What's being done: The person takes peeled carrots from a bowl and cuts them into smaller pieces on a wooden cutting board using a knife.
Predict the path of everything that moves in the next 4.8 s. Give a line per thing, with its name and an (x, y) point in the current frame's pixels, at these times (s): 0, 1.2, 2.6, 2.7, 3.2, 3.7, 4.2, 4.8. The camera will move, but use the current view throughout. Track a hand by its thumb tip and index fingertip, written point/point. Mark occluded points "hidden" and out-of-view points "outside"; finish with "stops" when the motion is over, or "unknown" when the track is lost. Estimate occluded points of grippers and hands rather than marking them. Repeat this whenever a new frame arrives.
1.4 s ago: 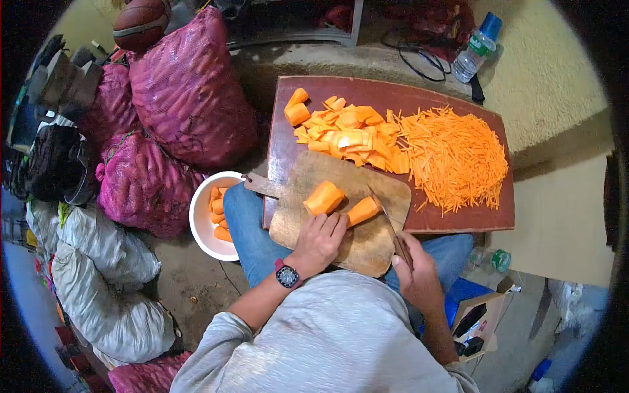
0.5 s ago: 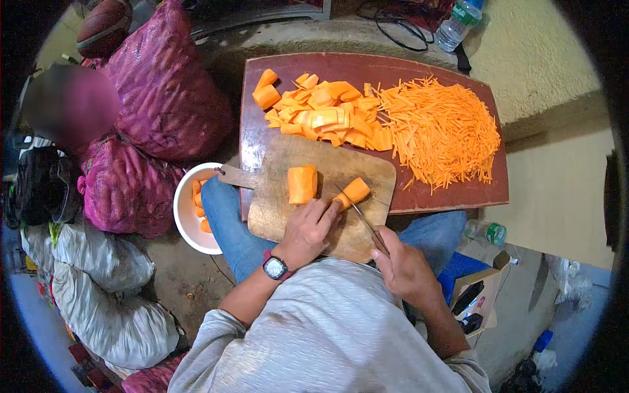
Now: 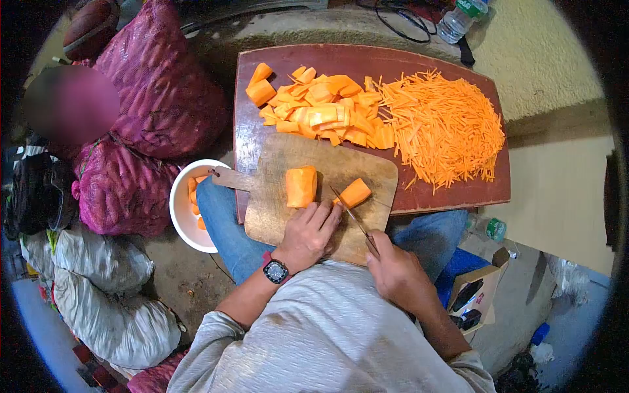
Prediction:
striped knife with wooden handle: (358, 222) (375, 220) (345, 204) stops
slender peeled carrot piece: (338, 201) (329, 194) (373, 141) (374, 142) hidden hidden hidden (356, 142)
short carrot cylinder: (356, 193) (356, 193) hidden hidden (277, 126) (257, 121) (256, 122) (255, 129)
left hand: (331, 230)/(338, 204) (299, 201)/(289, 166) (308, 202)/(292, 166) stops
right hand: (367, 257)/(370, 233) (390, 230)/(386, 215) (376, 153)/(380, 132) (375, 150)/(379, 129) (275, 137)/(272, 112) (262, 132)/(253, 111) (258, 135)/(258, 118) (356, 156)/(362, 146)

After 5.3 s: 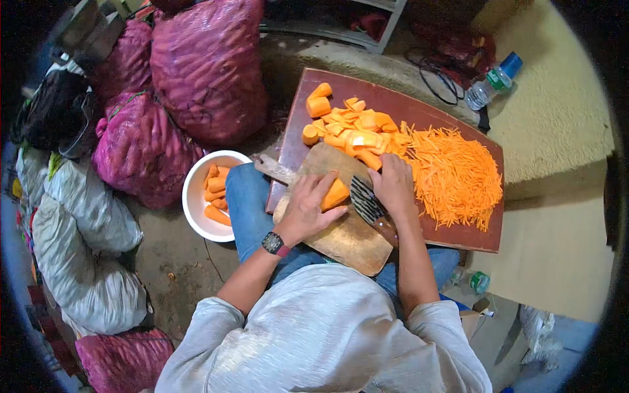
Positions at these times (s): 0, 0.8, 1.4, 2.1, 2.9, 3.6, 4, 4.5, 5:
striped knife with wooden handle: (371, 209) (371, 209) (371, 209) (371, 209) (371, 209) (375, 205) (383, 213) (367, 208) (350, 205)
slender peeled carrot piece: (369, 159) (424, 255) (338, 194) (297, 178) (301, 120) stops
left hand: (343, 210)/(335, 172) (265, 226)/(256, 205) (325, 207)/(319, 178) (298, 189)/(287, 174) (300, 128)/(302, 104) (329, 204)/(326, 176) (333, 207)/(329, 178) (339, 217)/(338, 198) (338, 217)/(335, 199)
right hand: (370, 172)/(381, 159) (421, 268)/(435, 261) (343, 203)/(353, 183) (329, 222)/(326, 185) (325, 206)/(330, 172) (385, 233)/(392, 209) (390, 247)/(392, 225) (377, 241)/(380, 214) (362, 242)/(364, 213)

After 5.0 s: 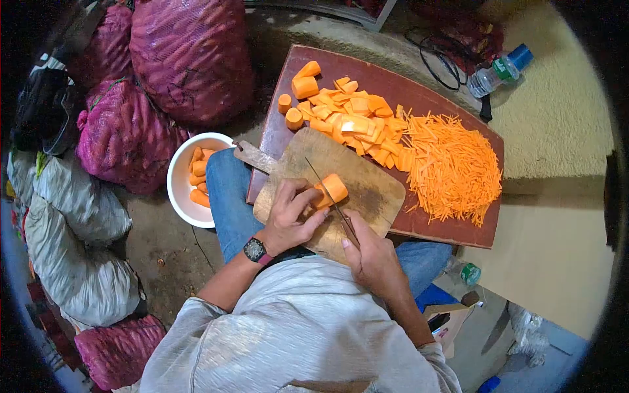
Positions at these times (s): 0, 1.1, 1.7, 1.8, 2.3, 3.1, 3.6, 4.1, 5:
striped knife with wooden handle: (334, 203) (344, 202) (378, 212) (377, 209) (374, 208) (376, 209) (371, 209) (357, 205) (359, 194)
thick peeled carrot chunk: (328, 192) (319, 194) (297, 154) (294, 148) (281, 123) (281, 127) stops
slender peeled carrot piece: (284, 102) (284, 102) (284, 102) (284, 102) (284, 102) (303, 91) stops
wide round carrot chunk: hidden (342, 175) (346, 171) (335, 169) (317, 141) (293, 106) stops
left hand: (323, 212)/(319, 193) (339, 214)/(321, 161) (348, 188)/(345, 158) (340, 183)/(333, 153) (288, 134)/(279, 108) (309, 121)/(295, 88) (313, 111)/(285, 87) (205, 151)/(190, 143) (214, 199)/(192, 193)
right hand: (347, 242)/(350, 210) (351, 233)/(354, 212) (377, 242)/(381, 224) (376, 242)/(380, 223) (373, 240)/(379, 219) (374, 238)/(379, 217) (371, 238)/(376, 217) (366, 240)/(372, 211) (367, 224)/(371, 213)

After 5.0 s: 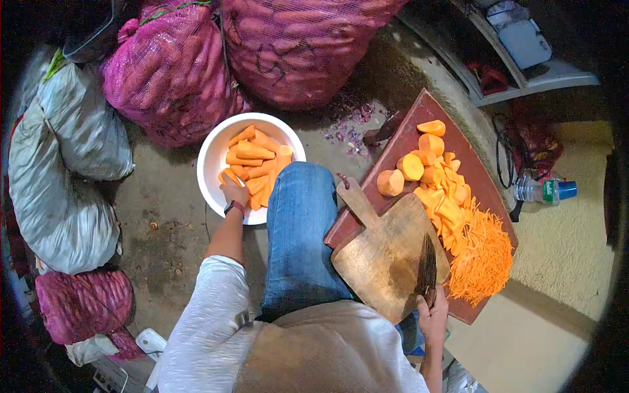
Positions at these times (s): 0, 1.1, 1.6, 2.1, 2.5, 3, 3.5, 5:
striped knife with wooden handle: (428, 273) (421, 272) (429, 280) (433, 299) (427, 294) (428, 285) (432, 278) (439, 280)
tapered peeled carrot: (232, 178) (235, 172) (302, 192) (415, 262) (410, 262) (413, 260) (411, 264) (382, 203)
stubby carrot chunk: hidden hidden hidden hidden (479, 304) (485, 298) (485, 298) (465, 291)
left hand: (247, 188)/(223, 172) (239, 173)/(230, 176) (298, 224)/(294, 206) (404, 278)/(420, 264) (407, 276)/(422, 265) (410, 275)/(425, 266) (412, 276)/(425, 263) (424, 282)/(441, 264)
right hand: (421, 297)/(426, 288) (415, 299)/(425, 288) (422, 305)/(429, 290) (425, 328)/(434, 311) (421, 325)/(430, 307) (423, 314)/(431, 309) (430, 303)/(434, 296) (420, 309)/(435, 297)

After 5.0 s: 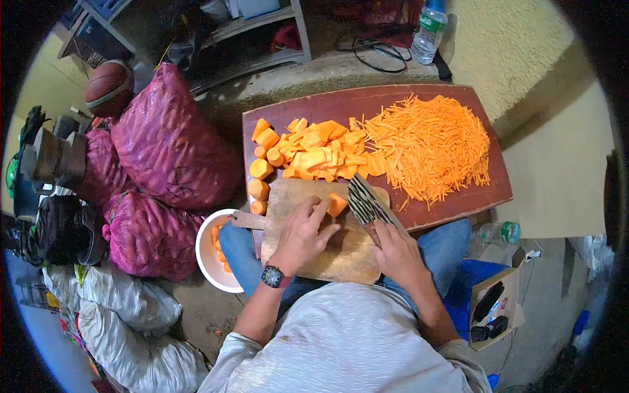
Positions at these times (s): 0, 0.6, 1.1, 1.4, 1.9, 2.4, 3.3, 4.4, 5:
striped knife with wooden handle: (370, 209) (376, 225) (376, 225) (376, 225) (372, 213) (372, 211) (363, 207) (366, 207) (371, 212)
stubby carrot chunk: (336, 204) (336, 204) (334, 204) (331, 203) (253, 168) (248, 156) (249, 156) (248, 154) (299, 201)
left hand: (335, 226)/(328, 202) (340, 215)/(327, 190) (339, 215)/(327, 190) (333, 214)/(323, 190) (259, 177)/(248, 158) (243, 164)/(244, 141) (229, 264)/(236, 271) (253, 156)/(249, 150) (298, 211)/(291, 192)
right hand: (375, 248)/(378, 225) (380, 386)/(392, 371) (368, 378)/(369, 360) (356, 261)/(350, 239) (378, 258)/(373, 229) (375, 251)/(373, 229) (358, 247)/(360, 220) (356, 250)/(361, 223) (381, 247)/(382, 215)

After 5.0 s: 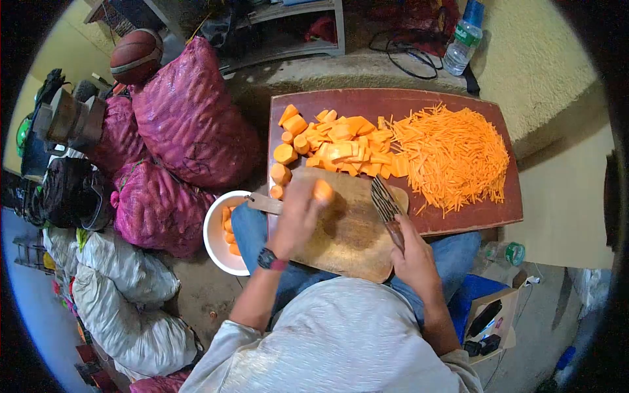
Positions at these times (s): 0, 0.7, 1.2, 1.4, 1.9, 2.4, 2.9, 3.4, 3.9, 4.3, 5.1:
striped knife with wooden handle: (390, 211) (384, 237) (388, 230) (387, 224) (378, 207) (371, 211) (380, 220) (360, 198) (372, 220) (360, 208) (356, 214)
stubby carrot chunk: (322, 191) (337, 207) (346, 217) (346, 218) (345, 218) (344, 217) (343, 217) (344, 215) (344, 217) stops
left hand: (320, 200)/(316, 180) (348, 230)/(349, 210) (349, 236)/(351, 217) (348, 236)/(352, 217) (346, 235)/(352, 216) (345, 236)/(352, 218) (341, 236)/(350, 219) (344, 233)/(350, 217) (341, 234)/(348, 218) stops
right hand: (396, 247)/(401, 216) (388, 262)/(388, 244) (392, 273)/(392, 250) (389, 273)/(390, 249) (381, 251)/(380, 229) (372, 254)/(372, 232) (387, 269)/(387, 246) (362, 232)/(362, 215) (382, 263)/(381, 239) (360, 240)/(362, 222) (367, 255)/(367, 234)

